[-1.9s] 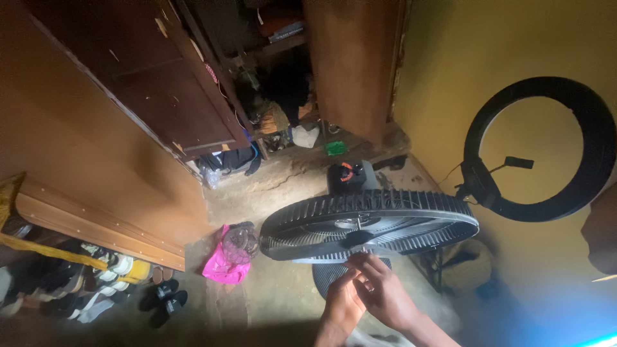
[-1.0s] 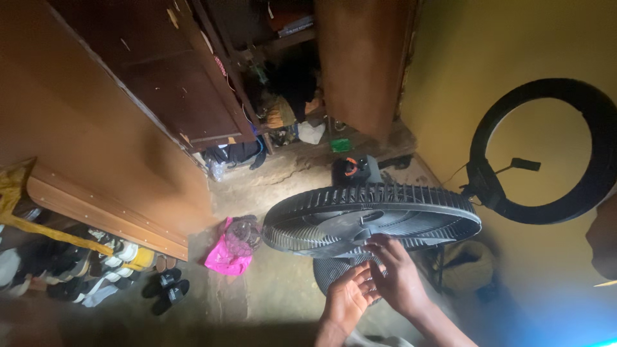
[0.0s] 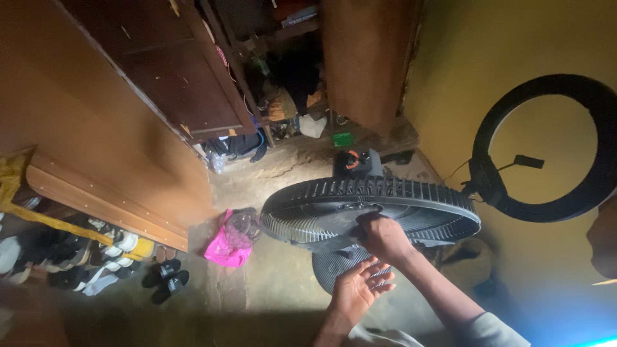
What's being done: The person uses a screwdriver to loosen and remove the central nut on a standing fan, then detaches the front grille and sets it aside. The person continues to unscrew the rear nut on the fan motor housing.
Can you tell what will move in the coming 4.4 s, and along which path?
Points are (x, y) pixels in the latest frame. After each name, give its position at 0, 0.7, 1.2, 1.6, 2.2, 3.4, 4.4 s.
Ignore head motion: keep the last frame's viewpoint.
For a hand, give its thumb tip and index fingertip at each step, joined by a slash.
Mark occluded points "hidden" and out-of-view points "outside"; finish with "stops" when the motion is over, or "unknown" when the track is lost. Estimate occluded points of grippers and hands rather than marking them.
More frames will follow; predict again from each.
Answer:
grey three-blade fan propeller: (366, 229) (369, 256) (467, 303) outside outside outside hidden
red-handled screwdriver: hidden hidden hidden hidden hidden outside (451, 295)
left hand: (362, 263)/(375, 260) (362, 274)/(366, 260) (424, 302)/(441, 287) (562, 340)/outside outside outside (364, 266)/(372, 260)
right hand: (359, 239)/(361, 224) (367, 265)/(365, 254) (453, 315)/(459, 294) outside outside outside (432, 319)/(432, 301)

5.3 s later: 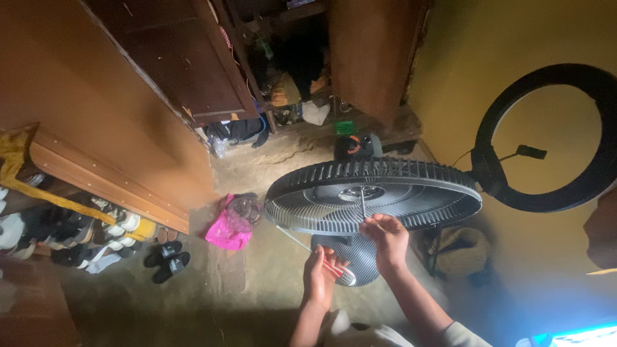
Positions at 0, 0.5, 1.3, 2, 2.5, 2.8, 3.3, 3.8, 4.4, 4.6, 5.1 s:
red-handled screwdriver: (323, 262) (325, 261) (330, 264) (334, 261) (337, 256) (337, 253) (336, 251) (338, 251) (343, 256) (350, 256) (365, 254)
left hand: (319, 246)/(330, 252) (321, 246)/(332, 253) (328, 249)/(336, 256) (332, 247)/(338, 252) (334, 242)/(341, 248) (335, 239)/(343, 244) (333, 236)/(341, 240) (337, 238)/(349, 236) (337, 241)/(358, 248) (345, 237)/(362, 238) (351, 219)/(356, 208)
right hand: (372, 220)/(374, 216) (375, 221)/(367, 217) (381, 214)/(370, 223) (378, 213)/(369, 221) (370, 210)/(363, 218) (371, 209)/(369, 217) (372, 209)/(366, 220) (375, 212)/(361, 225) (376, 227)/(372, 230) (371, 245)/(374, 238) (375, 269)/(363, 265)

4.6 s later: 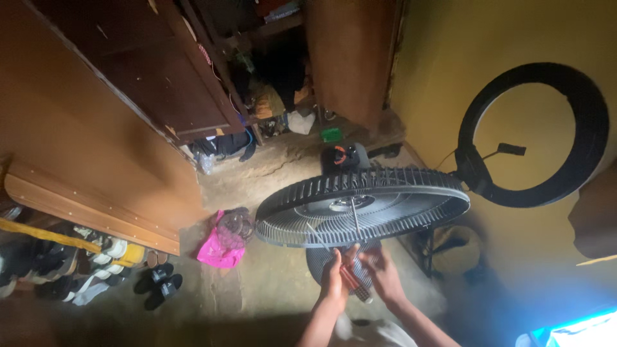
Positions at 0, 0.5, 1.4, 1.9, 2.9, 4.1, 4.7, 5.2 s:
red-handled screwdriver: (342, 270) (356, 268) (354, 264) (353, 264) (353, 262) (351, 255) (344, 256) (344, 254)
left hand: (336, 251)/(353, 250) (341, 233)/(345, 221) (338, 228)/(342, 216) (339, 227)/(343, 214) (343, 226)/(353, 219) (329, 224)/(341, 231) (342, 224)/(341, 228) (340, 222)/(343, 221)
right hand: (363, 257)/(365, 249) (367, 282)/(356, 278) (362, 276)/(352, 274) (363, 275)/(352, 273) (364, 271)/(350, 271) (363, 270)/(354, 270) (343, 273)/(340, 266) (354, 275)/(338, 270)

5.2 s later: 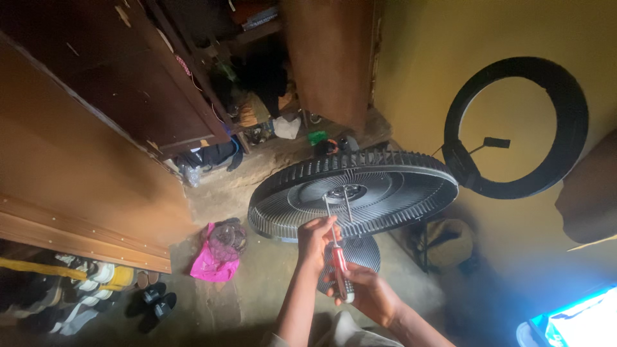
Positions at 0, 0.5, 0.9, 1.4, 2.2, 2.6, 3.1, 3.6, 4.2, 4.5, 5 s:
left hand: (331, 220)/(335, 220) (326, 214)/(328, 213) (323, 215)/(328, 210) (323, 212)/(330, 211) (322, 210)/(326, 206) (322, 208)/(328, 205) (322, 208)/(326, 201) (317, 204)/(325, 200) stops
right hand: (347, 271)/(332, 267) (344, 277)/(334, 267) (345, 274)/(330, 272) (343, 283)/(329, 283) (346, 287)/(332, 274) (346, 286)/(333, 272) (350, 283)/(335, 273) (359, 271)/(338, 267) (356, 275)/(342, 270) (349, 280)/(339, 266) (359, 274)/(344, 256)

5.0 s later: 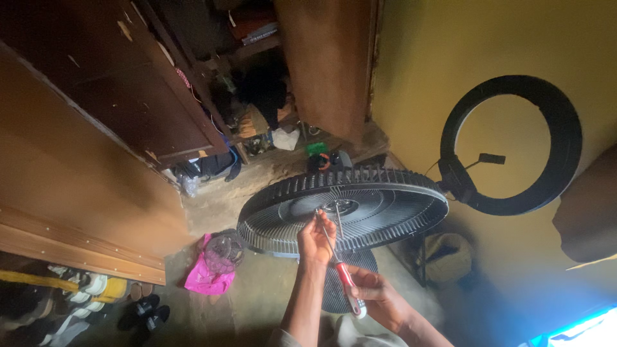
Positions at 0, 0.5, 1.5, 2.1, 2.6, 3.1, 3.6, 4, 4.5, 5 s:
red-handled screwdriver: (341, 267) (343, 265) (343, 268) (358, 288) (357, 275) stops
black standing fan with rear grille: (341, 208) (341, 208) (341, 208) (346, 224) (341, 222) stops
left hand: (314, 216)/(320, 212) (315, 214)/(319, 212) (313, 215)/(318, 214) (320, 244)/(324, 247) (335, 235)/(337, 231) stops
right hand: (352, 289)/(338, 270) (357, 284)/(338, 268) (353, 287)/(341, 277) (369, 305)/(356, 292) (368, 293)/(356, 280) (367, 290)/(354, 281) (367, 289)/(355, 282) (366, 291)/(352, 280) stops

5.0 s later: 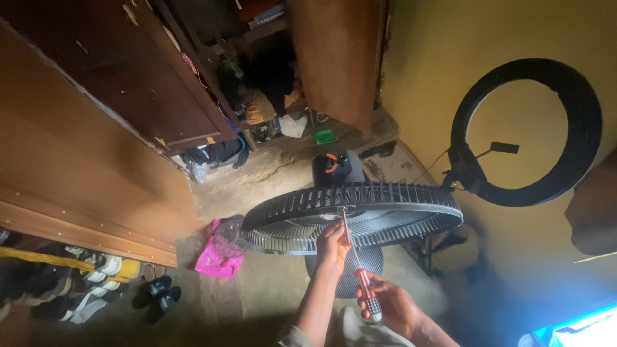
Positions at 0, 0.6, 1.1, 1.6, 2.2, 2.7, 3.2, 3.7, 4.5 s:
red-handled screwdriver: (361, 270) (360, 270) (360, 269) (357, 262) (368, 257) (363, 258) (358, 258) stops
black standing fan with rear grille: (350, 216) (350, 216) (350, 216) (348, 204) (350, 205) (348, 204) stops
left hand: (342, 226)/(344, 221) (342, 226)/(343, 220) (343, 224)/(345, 220) (350, 229)/(357, 233) (357, 228)/(363, 233) (353, 236)/(351, 248) (355, 236)/(349, 251) (350, 234)/(350, 234) (346, 230)/(348, 230)
right hand: (371, 287)/(356, 275) (371, 287)/(355, 275) (371, 287)/(354, 273) (367, 273)/(355, 269) (370, 274)/(372, 262) (361, 273)/(365, 267) (358, 278)/(358, 269) (360, 280)/(353, 272) (361, 285)/(352, 273)

